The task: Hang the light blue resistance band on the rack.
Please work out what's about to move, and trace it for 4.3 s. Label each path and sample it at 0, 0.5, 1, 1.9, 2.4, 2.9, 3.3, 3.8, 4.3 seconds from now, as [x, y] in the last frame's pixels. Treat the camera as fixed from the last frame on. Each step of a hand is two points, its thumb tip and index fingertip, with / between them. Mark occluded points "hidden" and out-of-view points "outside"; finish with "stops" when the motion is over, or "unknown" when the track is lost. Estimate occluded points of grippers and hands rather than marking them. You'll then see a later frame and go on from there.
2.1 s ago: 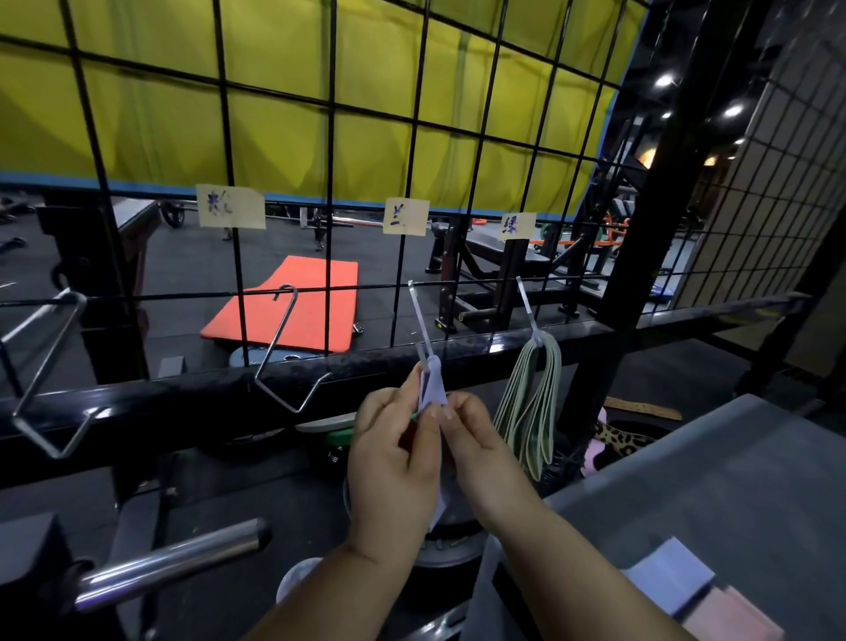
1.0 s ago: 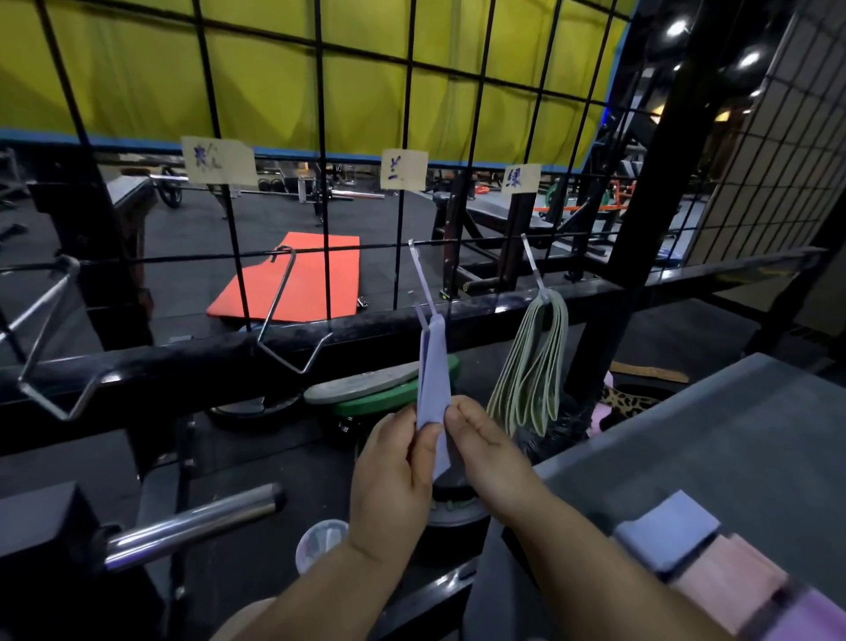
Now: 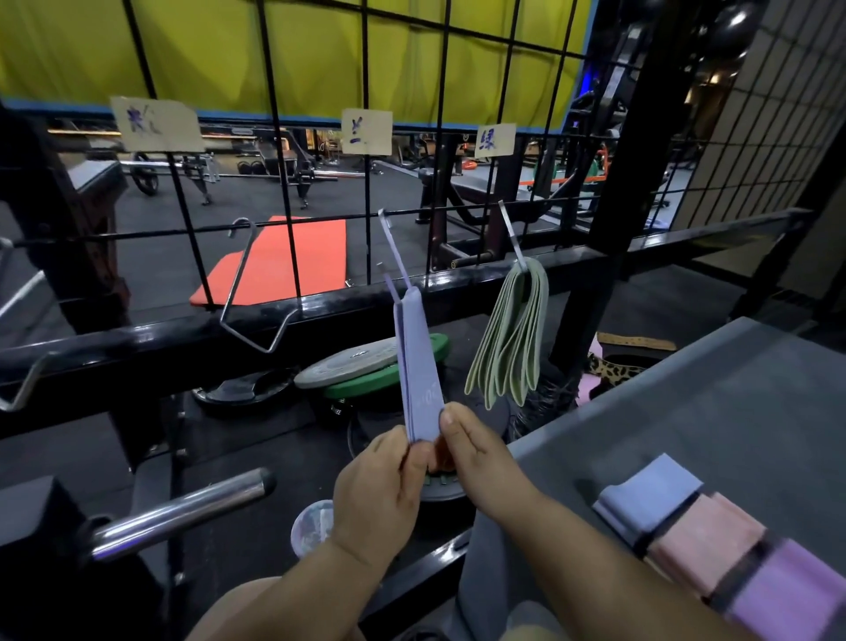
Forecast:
light blue resistance band: [419, 367] [405, 352] [405, 352] [405, 352] [405, 352] [405, 352] [405, 352] hidden hidden
light blue resistance band: [650, 494] [650, 494] [650, 494] [637, 492] [639, 436] [534, 405] [442, 344] [367, 281] [393, 314]
left hand: [419, 439]/[418, 455] [460, 461]/[457, 479] [564, 460]/[542, 487] [607, 472]/[611, 467] [632, 423]/[621, 371] [553, 429]/[537, 342] [446, 381]/[417, 398] [373, 314]/[371, 310] [376, 320]/[370, 279]
right hand: [438, 413]/[438, 444] [475, 436]/[466, 460] [604, 457]/[603, 469] [642, 516]/[633, 481] [662, 427]/[660, 397] [558, 403]/[565, 372] [462, 360]/[469, 330] [371, 293]/[370, 260] [362, 278]/[374, 257]

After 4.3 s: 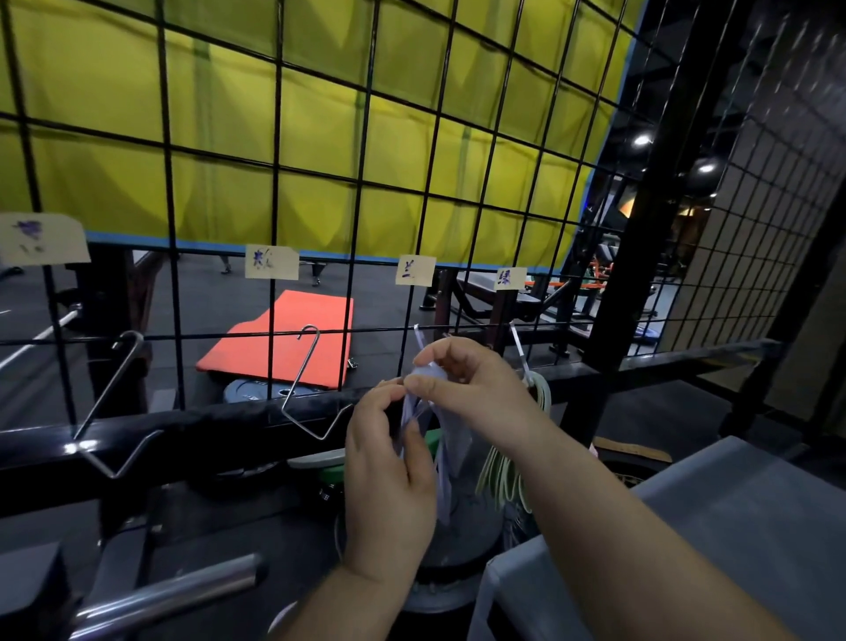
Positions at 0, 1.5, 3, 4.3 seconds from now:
light blue resistance band: [436, 423] [449, 442] [461, 433] [478, 451]
left hand: [411, 420]/[411, 386] [435, 415]/[446, 376] [450, 387]/[454, 370] [419, 386]/[434, 367]
right hand: [402, 383]/[413, 367] [461, 368]/[441, 376] [446, 370]/[430, 385] [440, 378]/[421, 399]

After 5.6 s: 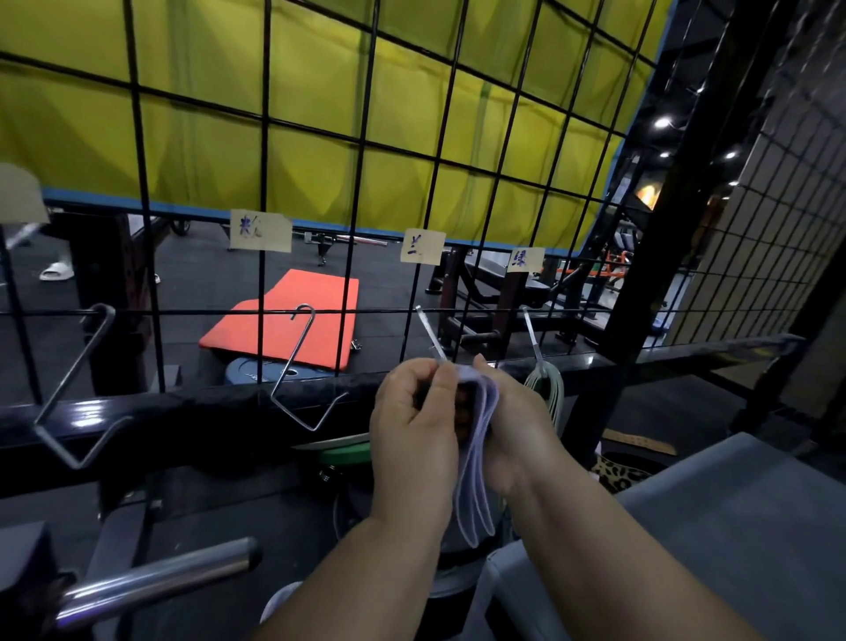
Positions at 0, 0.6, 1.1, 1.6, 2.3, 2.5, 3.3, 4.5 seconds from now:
light blue resistance band: [477, 443] [480, 461] [505, 451] [479, 458] [461, 458] [453, 452] [452, 458] [475, 463]
left hand: [447, 360]/[459, 374] [439, 387]/[447, 363] [423, 395]/[437, 356] [441, 410]/[448, 359] [424, 393]/[438, 364] [425, 398]/[437, 365] [424, 400]/[427, 382] [428, 411]/[452, 364]
right hand: [469, 358]/[435, 382] [462, 382]/[423, 390] [457, 360]/[469, 393] [450, 376]/[426, 391] [469, 372]/[442, 379] [465, 376]/[441, 380] [467, 377]/[433, 384] [461, 365]/[430, 377]

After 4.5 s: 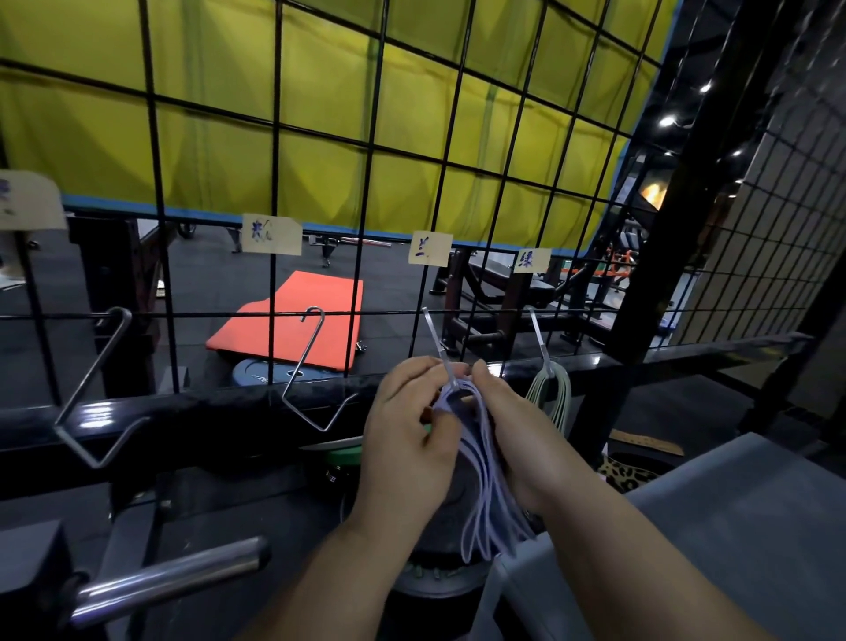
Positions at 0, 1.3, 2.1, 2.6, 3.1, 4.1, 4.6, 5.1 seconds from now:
light blue resistance band: [484, 463] [491, 474] [466, 393] [470, 481] [450, 430] [437, 436] [437, 453] [448, 454]
left hand: [437, 411]/[460, 364] [453, 372]/[481, 364] [451, 373]/[469, 359] [449, 401]/[449, 371] [466, 424]/[432, 380] [427, 479]/[413, 453] [434, 509]/[434, 507] [438, 528]/[424, 487]
right hand: [469, 366]/[438, 378] [469, 376]/[457, 382] [457, 391]/[441, 395] [465, 394]/[433, 396] [444, 432]/[426, 439] [438, 475]/[413, 473] [444, 498]/[426, 517] [461, 506]/[447, 531]

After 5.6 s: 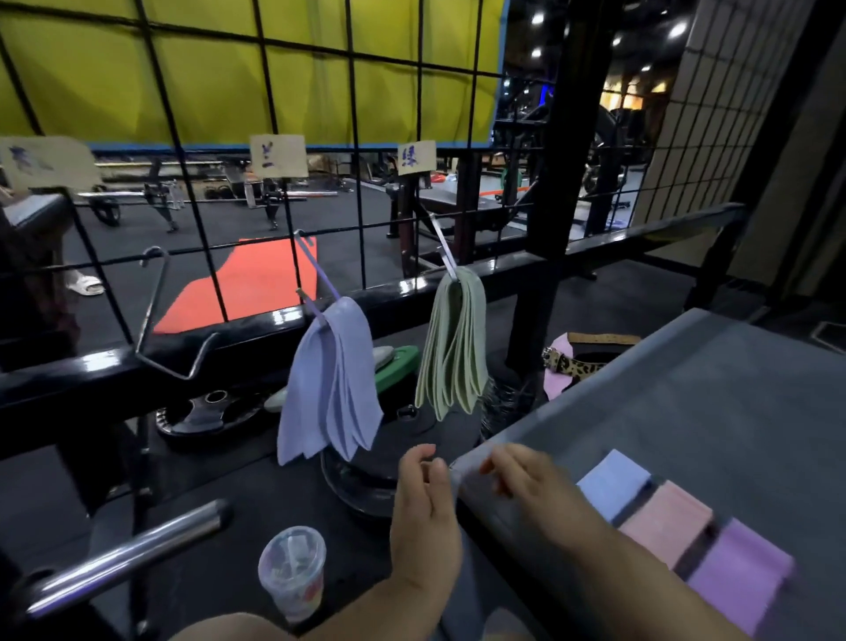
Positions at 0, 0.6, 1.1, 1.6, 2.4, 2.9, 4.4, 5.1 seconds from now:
light blue resistance band: [612, 484] [612, 484] [608, 484] [594, 454] [460, 485] [297, 414] [294, 358] [290, 371]
left hand: [436, 457]/[442, 447] [553, 506]/[546, 485] [563, 488]/[559, 483] [569, 413]/[579, 397] [519, 443]/[493, 379] [378, 390]/[378, 375] [290, 324]/[293, 281] [288, 320]/[286, 269]
right hand: [491, 450]/[481, 477] [600, 502]/[589, 497] [594, 537]/[584, 504] [571, 461]/[583, 431] [490, 401]/[501, 393] [399, 367]/[413, 354] [289, 288]/[300, 291] [307, 277]/[298, 294]

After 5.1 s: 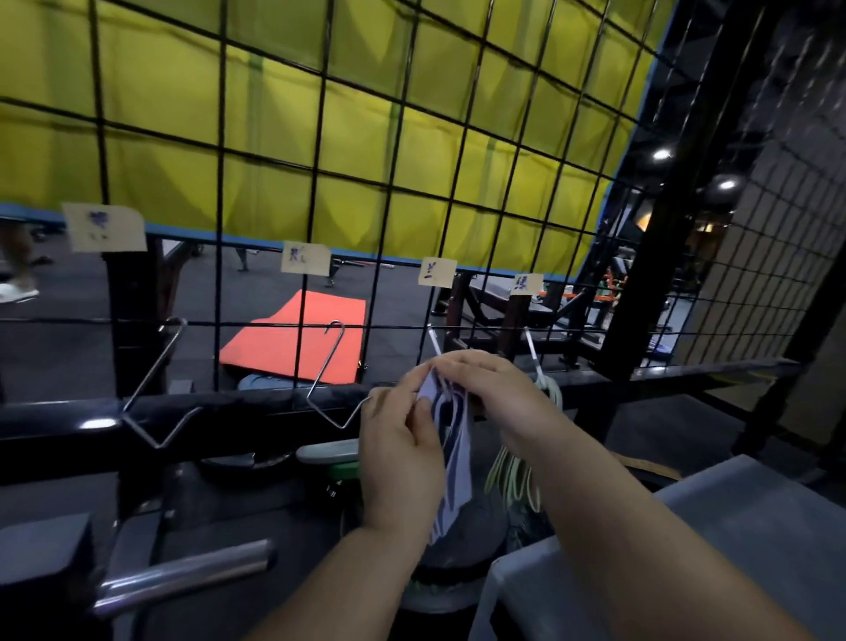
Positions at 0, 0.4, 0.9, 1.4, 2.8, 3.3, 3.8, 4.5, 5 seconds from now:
light blue resistance band: [452, 443] [467, 447] [468, 448] [473, 464] [514, 442] [508, 438] [508, 445] [498, 467] [486, 458]
left hand: [421, 395]/[430, 356] [422, 403]/[437, 365] [433, 412]/[442, 367] [438, 404]/[450, 371] [440, 385]/[448, 356] [463, 397]/[468, 371] [445, 386]/[454, 360] [444, 386]/[458, 364] [445, 389]/[448, 371]
right hand: [438, 363]/[424, 373] [440, 365]/[430, 374] [460, 388]/[451, 380] [475, 392]/[451, 380] [462, 376]/[485, 390] [471, 370]/[469, 388] [461, 384]/[481, 398] [447, 405]/[449, 393] [465, 393]/[453, 385]

